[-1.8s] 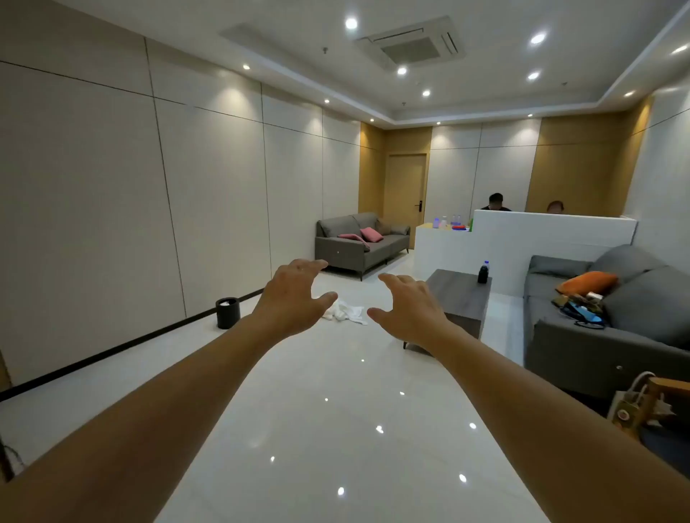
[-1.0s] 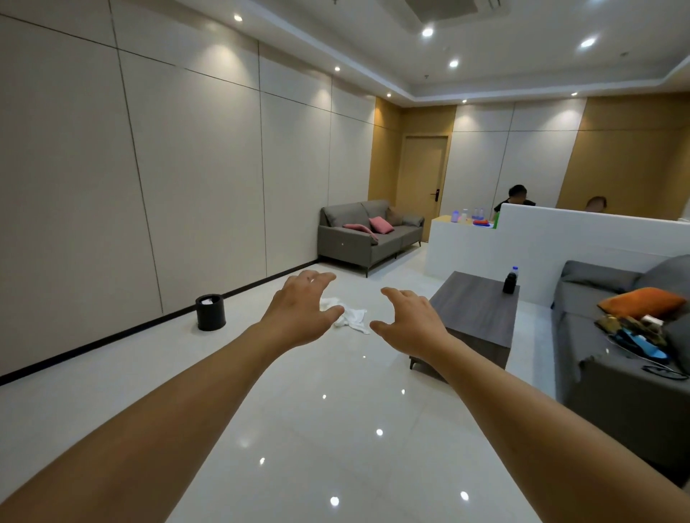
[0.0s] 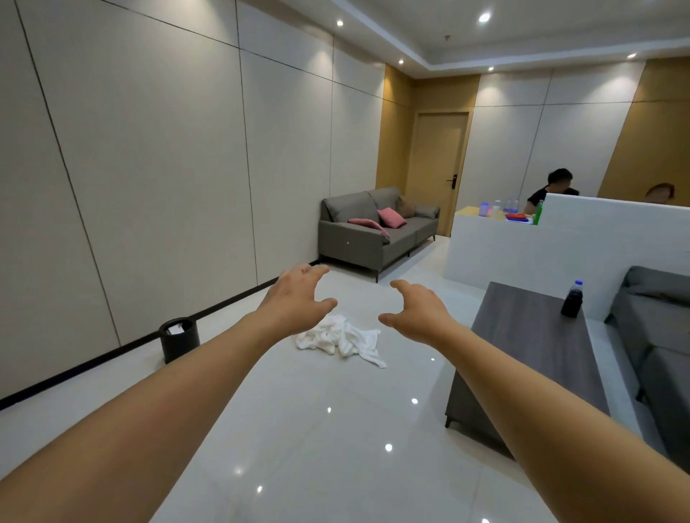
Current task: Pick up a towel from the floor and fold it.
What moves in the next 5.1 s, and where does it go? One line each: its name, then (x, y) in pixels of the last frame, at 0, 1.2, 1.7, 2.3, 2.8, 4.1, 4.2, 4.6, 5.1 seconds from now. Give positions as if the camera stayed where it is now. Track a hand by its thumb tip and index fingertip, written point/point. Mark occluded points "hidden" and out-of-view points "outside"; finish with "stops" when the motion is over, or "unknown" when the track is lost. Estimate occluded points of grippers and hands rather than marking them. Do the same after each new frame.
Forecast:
white towel: (364, 345) (364, 345) (364, 345) (364, 345) (364, 345) (364, 331) (362, 321) (357, 280) (399, 246)
left hand: (334, 297)/(326, 265) (322, 251)/(320, 244) (332, 254)/(330, 250) (338, 261)/(336, 260) (339, 272)/(337, 274) (339, 306)/(336, 309) (341, 295)/(338, 298) (357, 247)/(359, 244) (385, 216)/(384, 214)
right hand: (380, 315)/(392, 281) (342, 259)/(350, 253) (347, 263)/(353, 263) (352, 267)/(356, 271) (352, 277)/(356, 282) (351, 309)/(352, 309) (353, 298)/(355, 296) (363, 245)/(362, 248) (394, 207)/(396, 210)

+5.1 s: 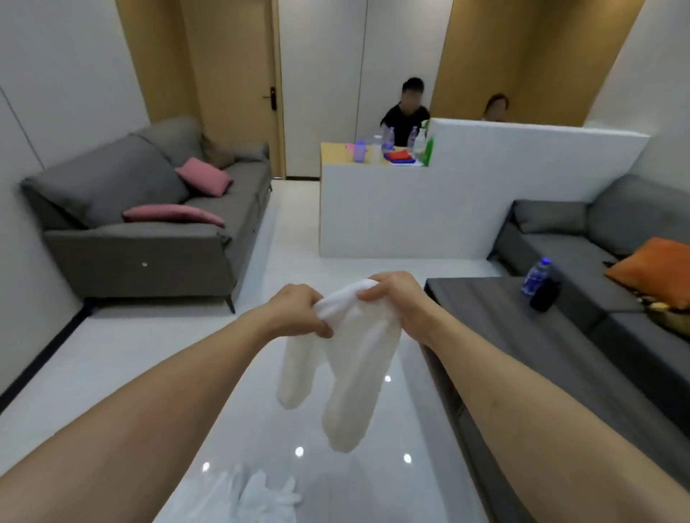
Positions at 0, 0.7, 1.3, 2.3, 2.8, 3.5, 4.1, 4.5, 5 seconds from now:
white towel: (350, 356) outside outside outside outside (575, 325) (607, 224) (600, 335) (684, 497)
left hand: (331, 337)/(318, 326) outside outside outside outside (585, 241)/(575, 239) (652, 186)/(655, 187) (654, 348)/(663, 349) outside
right hand: (363, 303)/(366, 304) outside outside outside outside (660, 239)/(669, 243) outside outside outside

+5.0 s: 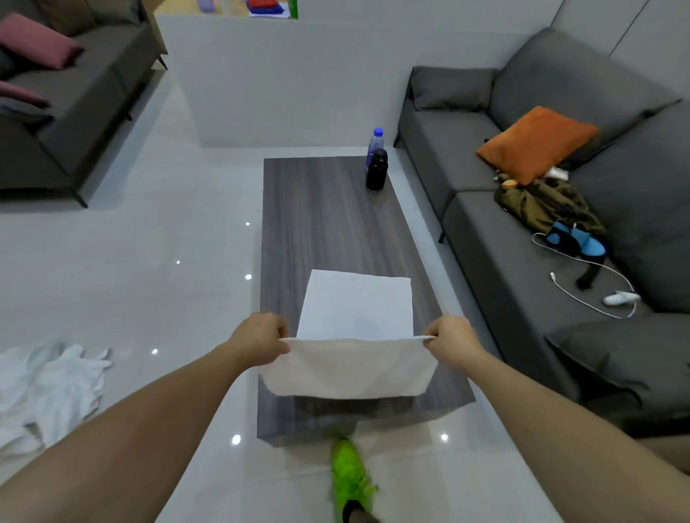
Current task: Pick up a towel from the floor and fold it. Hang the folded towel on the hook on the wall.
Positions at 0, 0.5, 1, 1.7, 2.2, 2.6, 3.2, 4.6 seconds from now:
white towel: (354, 341) (365, 344) (365, 321) (356, 336) (357, 320) (329, 291) (29, 302) hidden
left hand: (289, 345)/(284, 342) (313, 316)/(310, 315) (324, 282)/(319, 277) (335, 393)/(331, 404) (331, 348)/(325, 353) (294, 261)/(282, 247) outside unknown
right hand: (432, 342)/(428, 352) (439, 329)/(437, 336) (427, 288)/(426, 287) (369, 396)/(370, 401) (370, 358)/(372, 361) (357, 262)/(357, 255) (19, 172)/(32, 172) unknown

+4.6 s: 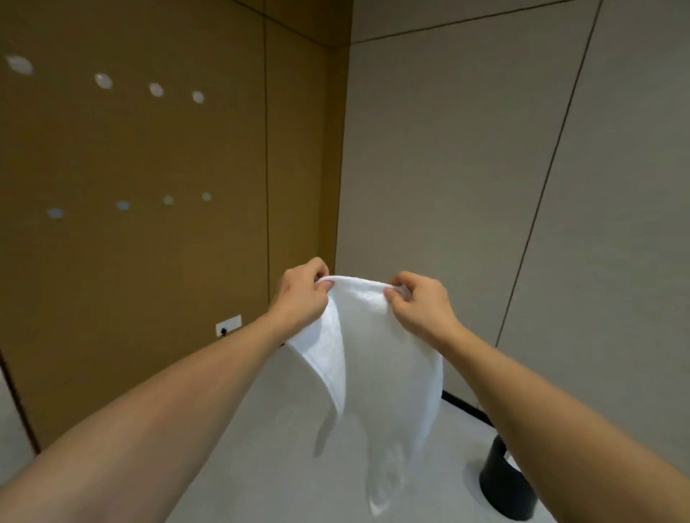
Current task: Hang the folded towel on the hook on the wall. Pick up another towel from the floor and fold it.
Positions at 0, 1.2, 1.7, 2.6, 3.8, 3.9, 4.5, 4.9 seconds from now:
white towel: (377, 367) (43, 204) outside outside outside outside outside hidden
left hand: (326, 277)/(323, 284) outside outside outside outside outside (62, 116)/(72, 109) (197, 178)/(211, 167)
right hand: (389, 289)/(391, 292) (45, 148)/(42, 145) outside outside outside outside (88, 136)/(97, 120) (213, 197)/(231, 180)

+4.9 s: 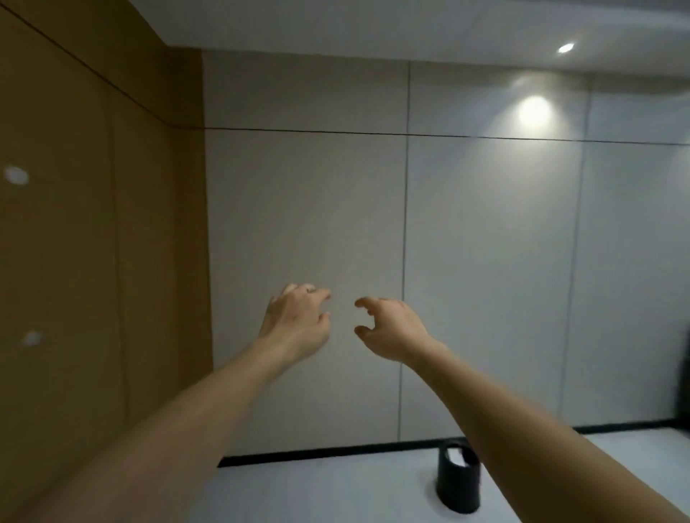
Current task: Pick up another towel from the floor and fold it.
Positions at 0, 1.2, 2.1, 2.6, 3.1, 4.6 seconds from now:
left hand: (327, 307)/(328, 288) outside outside outside outside outside
right hand: (355, 325)/(356, 297) outside outside outside outside outside

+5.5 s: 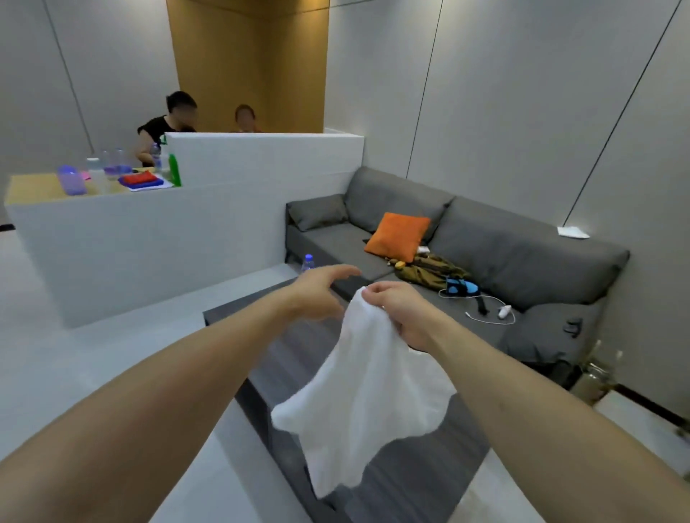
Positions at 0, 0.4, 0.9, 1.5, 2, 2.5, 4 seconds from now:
white towel: (361, 394) (391, 324) (403, 320) (444, 309) (425, 295) (336, 283) (360, 317)
left hand: (340, 310)/(357, 275) (352, 257)/(354, 260) (388, 258)/(385, 261) (421, 233)/(411, 224) (382, 205)/(378, 208) (272, 224)/(268, 224) (336, 352)/(339, 357)
right hand: (363, 293)/(356, 296) (410, 319)/(414, 305) (427, 275)/(426, 266) (431, 260)/(422, 263) (417, 248)/(416, 243) (349, 227)/(360, 225) (408, 318)/(403, 321)

